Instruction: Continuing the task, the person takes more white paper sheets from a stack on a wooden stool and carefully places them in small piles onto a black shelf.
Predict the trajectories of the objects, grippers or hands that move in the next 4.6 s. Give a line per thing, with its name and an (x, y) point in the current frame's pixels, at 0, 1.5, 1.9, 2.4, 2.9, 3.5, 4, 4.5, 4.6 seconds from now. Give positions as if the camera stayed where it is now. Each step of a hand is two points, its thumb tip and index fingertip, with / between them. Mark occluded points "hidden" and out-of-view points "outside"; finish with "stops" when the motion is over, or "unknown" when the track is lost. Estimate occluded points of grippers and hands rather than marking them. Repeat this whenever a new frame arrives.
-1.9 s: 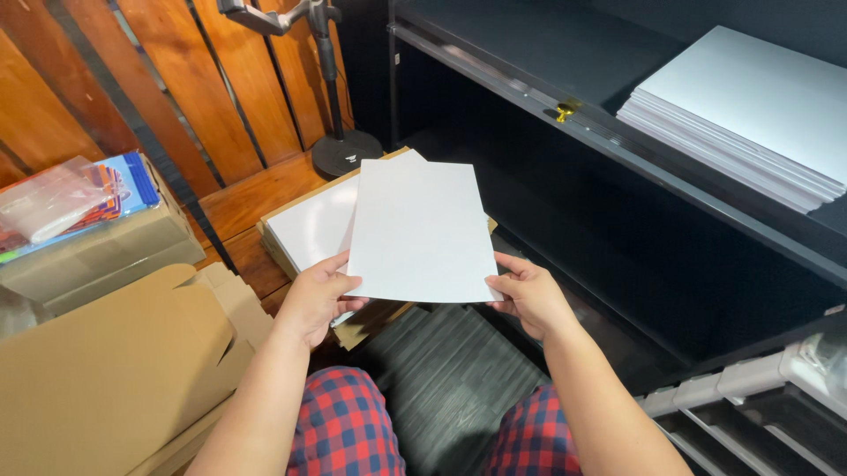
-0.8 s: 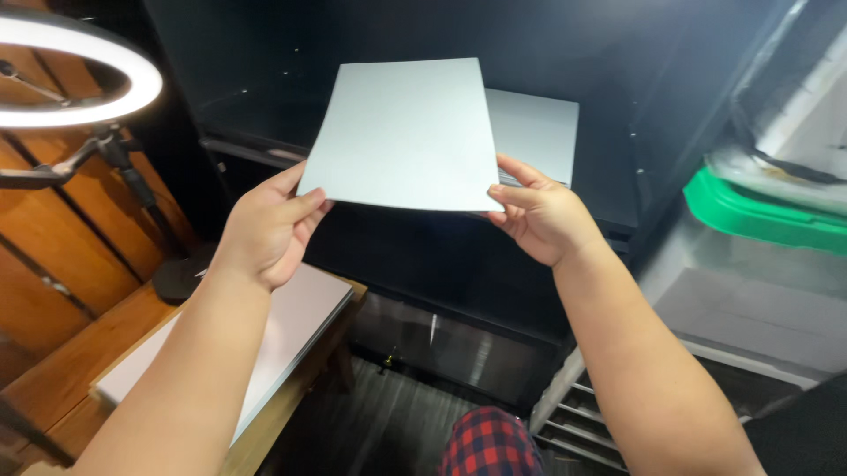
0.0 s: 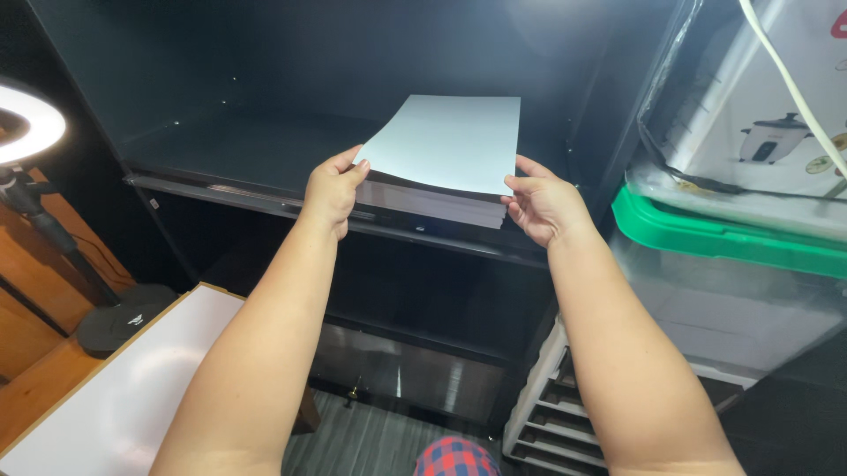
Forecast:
left hand: (371, 158)/(364, 145) (372, 175)/(364, 168) (372, 175)/(364, 169) (372, 175)/(361, 169) (376, 196)/(354, 170) (226, 393)/(204, 366) outside/(142, 467) outside/(146, 460) outside/(147, 462)
right hand: (504, 179)/(515, 160) (492, 192)/(508, 181) (493, 200)/(514, 184) (496, 200)/(513, 189) (507, 208)/(512, 201) (422, 268)/(420, 262) (273, 382)/(269, 377) (212, 449)/(213, 420) (212, 448)/(215, 420)

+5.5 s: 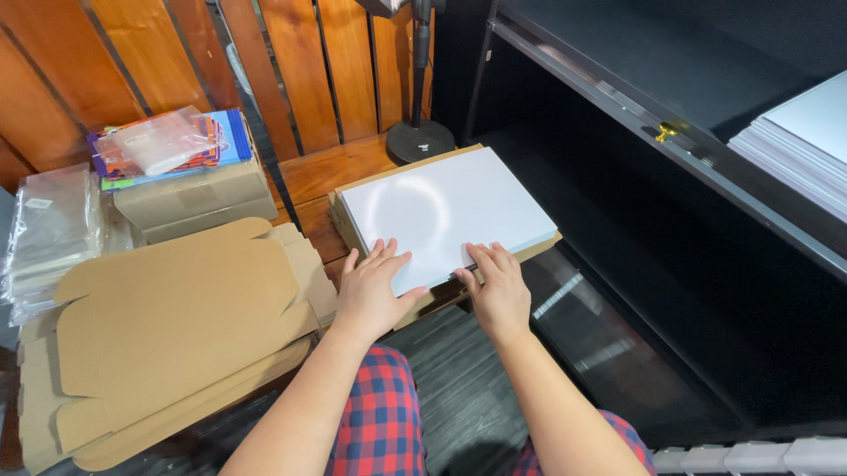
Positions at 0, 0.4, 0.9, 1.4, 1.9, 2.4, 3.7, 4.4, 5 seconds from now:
white paper sheet: (447, 216) (451, 214) (457, 208) (466, 218) (444, 229) (451, 227) (730, 79) outside outside
left hand: (426, 290)/(409, 256) (421, 286)/(409, 259) (446, 263)/(438, 271) (368, 231)/(338, 227) (371, 251)/(364, 239) (383, 268)/(369, 248) (583, 133)/(568, 83) (813, 97)/(794, 68) (822, 103)/(808, 79)
right hand: (455, 273)/(469, 250) (455, 271)/(470, 251) (454, 253)/(445, 260) (464, 272)/(475, 257) (482, 280)/(482, 275) (500, 280)/(502, 275) (772, 211)/(809, 157) outside outside

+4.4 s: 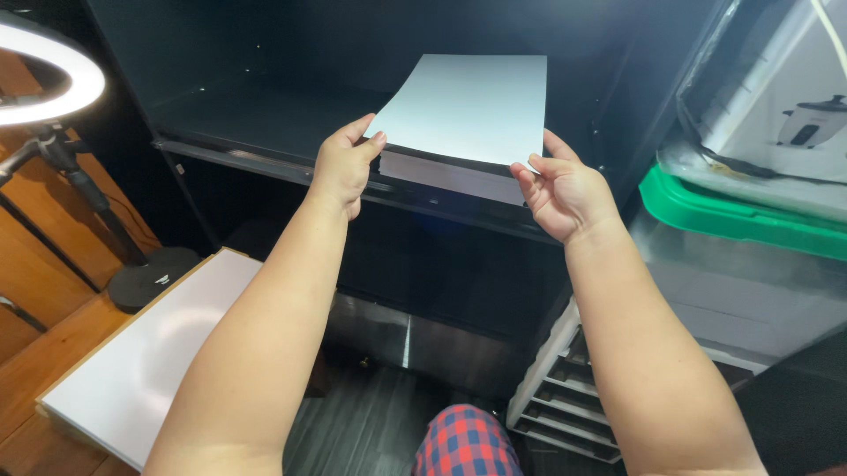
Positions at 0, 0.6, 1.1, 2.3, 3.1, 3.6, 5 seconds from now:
white paper sheet: (470, 107) (474, 115) (471, 126) (469, 130) (458, 123) stops
left hand: (387, 133)/(373, 115) (405, 130)/(393, 116) (402, 141)/(391, 128) (396, 145)/(386, 136) (439, 211)/(438, 159) (421, 249)/(412, 194) (145, 446)/(129, 427)
right hand: (533, 159)/(539, 133) (530, 156)/(540, 137) (524, 157)/(537, 140) (526, 165)/(540, 147) (489, 214)/(501, 174) (481, 223)/(504, 174) (229, 402)/(225, 370)

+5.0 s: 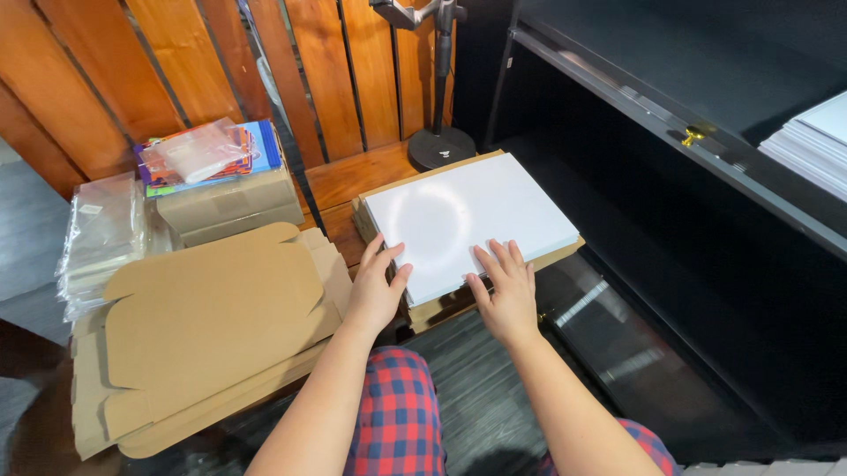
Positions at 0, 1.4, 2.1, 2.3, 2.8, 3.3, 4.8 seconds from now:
left hand: (408, 268)/(402, 249) (387, 217)/(374, 193) (385, 217)/(374, 196) (387, 215)/(374, 194) (380, 224)/(370, 226) (401, 238)/(398, 242) (387, 235)/(366, 223)
right hand: (468, 276)/(474, 251) (463, 282)/(476, 254) (462, 280)/(476, 251) (465, 273)/(476, 249) (466, 266)/(480, 247) (464, 272)/(481, 253) (465, 303)/(472, 295)

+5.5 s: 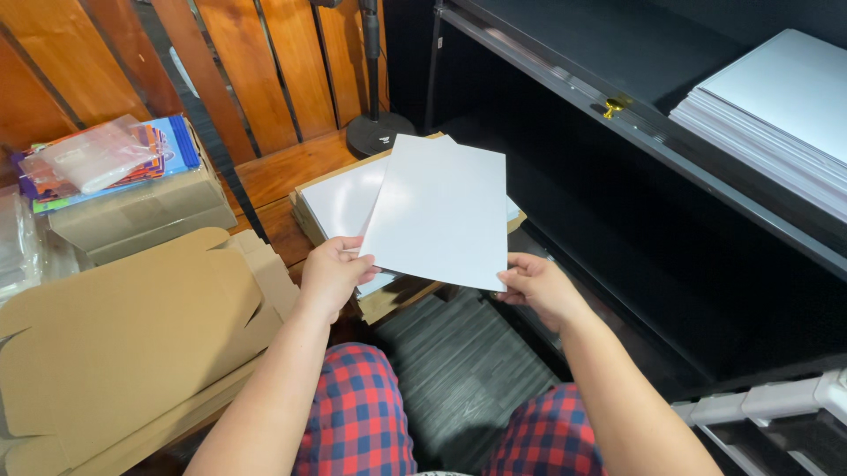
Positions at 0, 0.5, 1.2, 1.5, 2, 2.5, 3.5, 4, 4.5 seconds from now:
white paper sheet: (441, 210) (446, 207) (450, 203) (465, 157) (477, 110) (641, 46) outside (826, 91) (819, 97)
left hand: (371, 257)/(361, 243) (383, 257)/(370, 241) (381, 247)/(375, 223) (396, 206)/(384, 166) (402, 146)/(390, 102) (536, 80)/(532, 42) (738, 71)/(726, 45) (708, 83)/(699, 61) (704, 94)/(694, 74)
right hand: (498, 275)/(494, 261) (507, 264)/(507, 248) (511, 260)/(517, 236) (535, 228)/(543, 197) (571, 199)/(575, 165) (727, 153)/(745, 113) outside outside outside

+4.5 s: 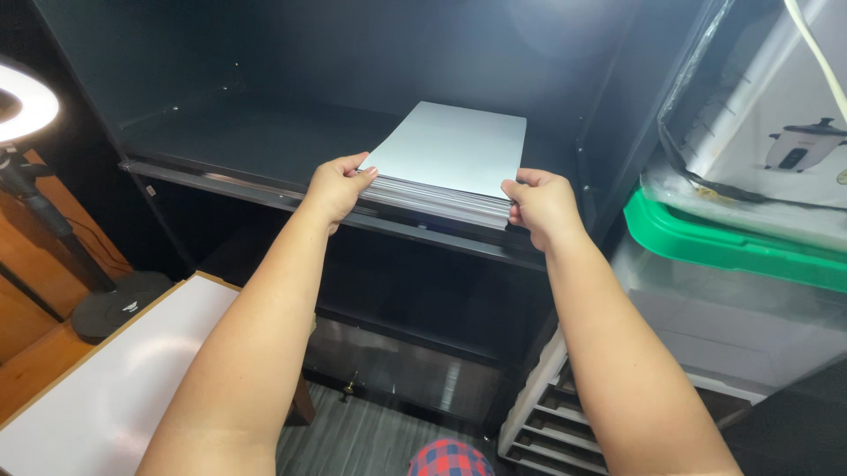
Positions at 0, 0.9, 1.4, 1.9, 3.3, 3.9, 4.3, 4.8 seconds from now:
left hand: (378, 170)/(368, 157) (375, 211)/(380, 179) (384, 232)/(379, 177) (355, 305)/(343, 257) (144, 451)/(138, 432) (147, 454)/(138, 434) (122, 461)/(121, 443) (15, 455)/outside
right hand: (506, 187)/(513, 177) (490, 225)/(487, 201) (480, 235)/(487, 198) (468, 242)/(484, 202) (212, 435)/(206, 396) (231, 450)/(207, 396) (211, 439)/(209, 395) (206, 441)/(208, 396)

